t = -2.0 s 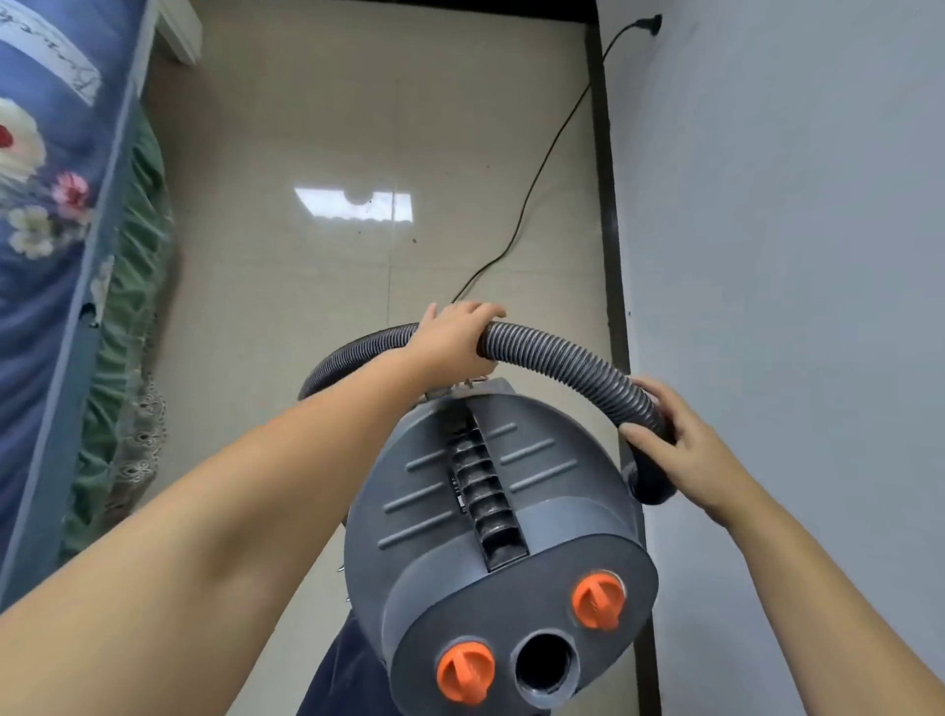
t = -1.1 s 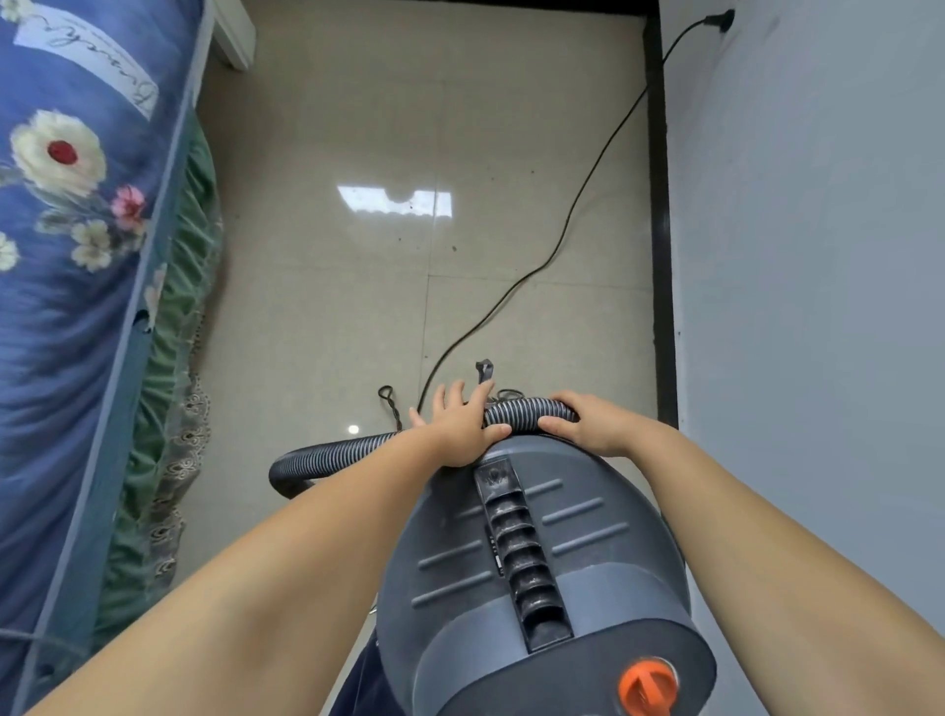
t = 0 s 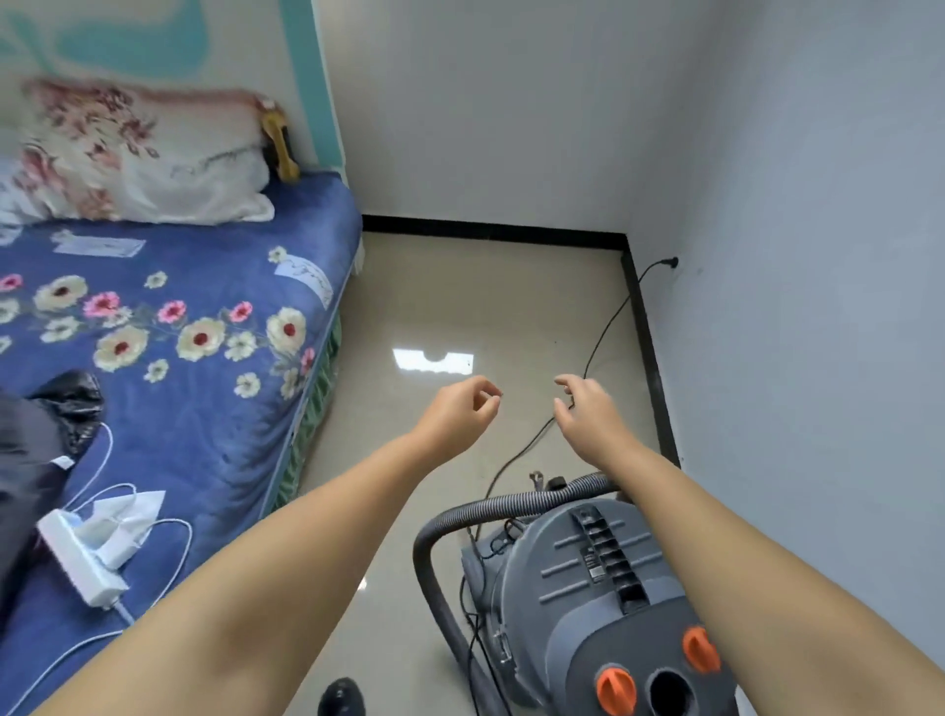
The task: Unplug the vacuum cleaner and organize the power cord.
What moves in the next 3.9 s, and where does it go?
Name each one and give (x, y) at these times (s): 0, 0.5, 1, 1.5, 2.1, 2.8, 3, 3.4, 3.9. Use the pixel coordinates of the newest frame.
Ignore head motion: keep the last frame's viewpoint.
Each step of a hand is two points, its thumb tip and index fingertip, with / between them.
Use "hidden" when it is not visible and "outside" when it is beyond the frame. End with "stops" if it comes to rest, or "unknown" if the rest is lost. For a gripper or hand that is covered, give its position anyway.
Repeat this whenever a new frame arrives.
black power cord with plug: (586, 372) (586, 372) (586, 372) (586, 372) (586, 372) (611, 335) (616, 340) (615, 331) (635, 316)
left hand: (494, 395)/(498, 397) (360, 280)/(370, 282) (459, 129)/(465, 133) (537, 47)/(544, 54) (665, 91)/(668, 101) (663, 255)/(688, 240) (672, 267)/(690, 249) (670, 276)/(689, 249) (635, 265)/(661, 268)
right hand: (556, 399)/(555, 379) (450, 302)/(458, 285) (506, 156)/(515, 150) (567, 91)/(576, 90) (679, 145)/(687, 153) (677, 261)/(666, 265) (679, 265)/(664, 264) (675, 262)/(664, 259) (688, 241)/(676, 234)

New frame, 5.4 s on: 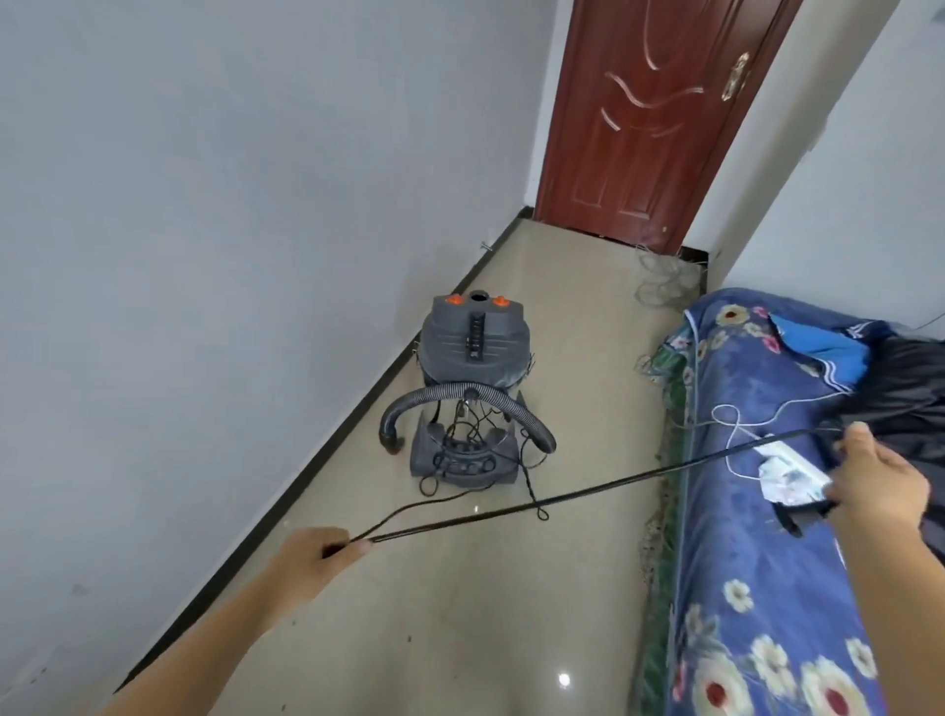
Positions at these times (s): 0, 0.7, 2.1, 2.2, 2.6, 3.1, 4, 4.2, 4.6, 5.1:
black power cord with plug: (591, 490) (533, 480) (683, 382) (677, 338) (601, 324) (645, 388) (691, 283) (676, 271) (581, 332) (562, 356)
left hand: (369, 540)/(327, 562) (494, 508)/(439, 515) (481, 486)/(456, 515) (534, 468)/(506, 504) (610, 498)/(575, 519) (512, 448)/(500, 456) (555, 288)/(543, 300) (594, 273)/(583, 285) (588, 226)/(577, 228) (541, 232)/(550, 242)
right hand: (849, 427)/(832, 455) (569, 486)/(580, 524) (795, 375)/(799, 395) (771, 367)/(775, 384) (646, 325)/(650, 359) (709, 295)/(698, 276) (728, 175)/(732, 181) (685, 169)/(687, 173) (582, 212)/(598, 234) (552, 224)/(561, 229)

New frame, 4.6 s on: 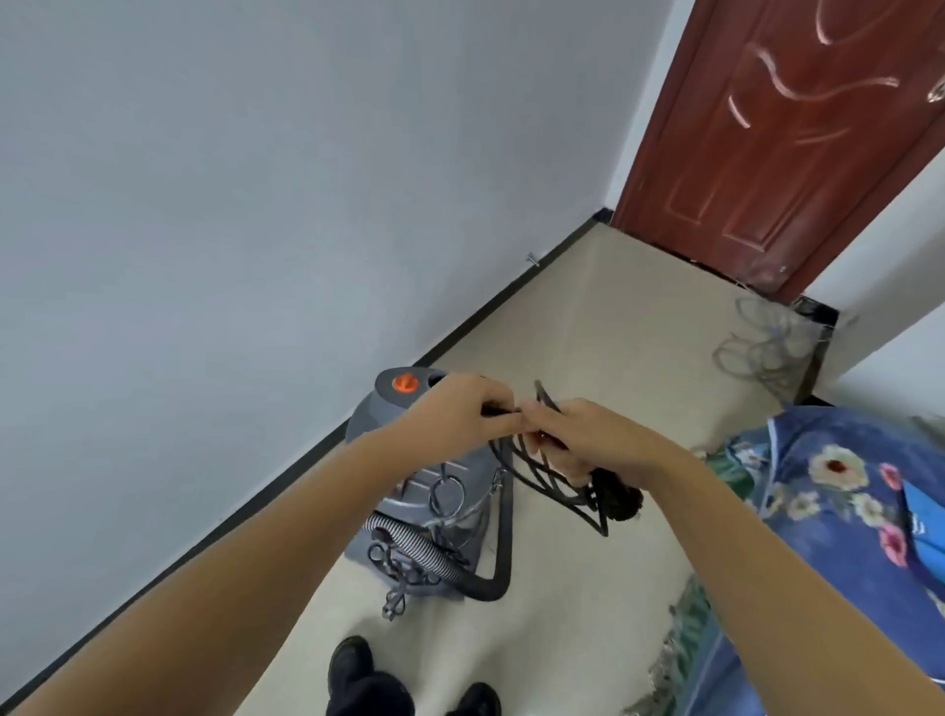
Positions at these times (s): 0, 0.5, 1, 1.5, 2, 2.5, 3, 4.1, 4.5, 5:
grey ribbed vacuum hose: (431, 558) (431, 558) (431, 558) (431, 558) (431, 558) (431, 558) (431, 558) (413, 499) (461, 442) (522, 377)
black power cord with plug: (564, 480) (501, 448) (442, 408) (446, 460) (434, 454) (433, 454) (376, 432) (395, 386) (448, 340) (523, 288)
left hand: (533, 417)/(502, 426) (475, 376)/(489, 394) (433, 360)/(440, 367) (409, 439)/(414, 443) (402, 443)/(411, 440) (387, 437)/(386, 434) (354, 430)/(346, 425) (439, 422)/(438, 381) (489, 372)/(488, 338) (559, 317)/(560, 291)
right hand: (512, 402)/(538, 450) (500, 363)/(511, 378) (400, 409)/(447, 372) (437, 477)/(450, 461) (435, 464)/(442, 451) (444, 460)/(458, 442) (443, 430)/(451, 422) (473, 408)/(481, 374) (515, 366)/(527, 335) (583, 317)/(595, 289)

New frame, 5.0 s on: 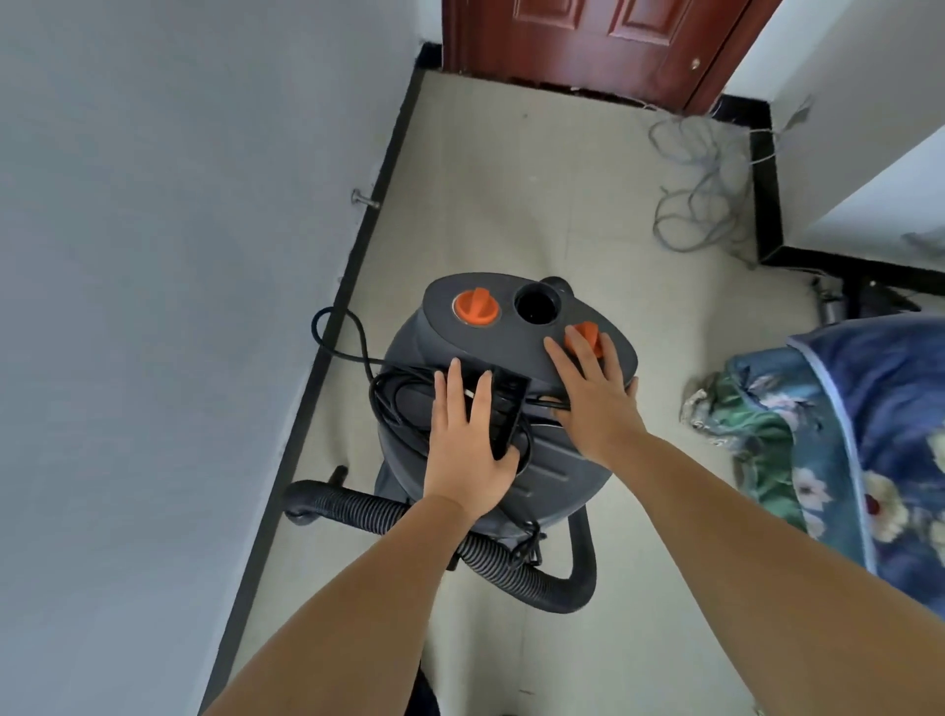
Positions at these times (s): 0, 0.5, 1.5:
grey ribbed vacuum hose: (484, 555) (508, 404) (690, 278)
black power cord with plug: (402, 399) (502, 221) (825, 110)
left hand: (509, 441)/(482, 372) (573, 280)/(568, 219) (858, 170)/(888, 134)
right hand: (553, 407)/(551, 335) (619, 260)/(636, 207) (898, 196)/(944, 162)

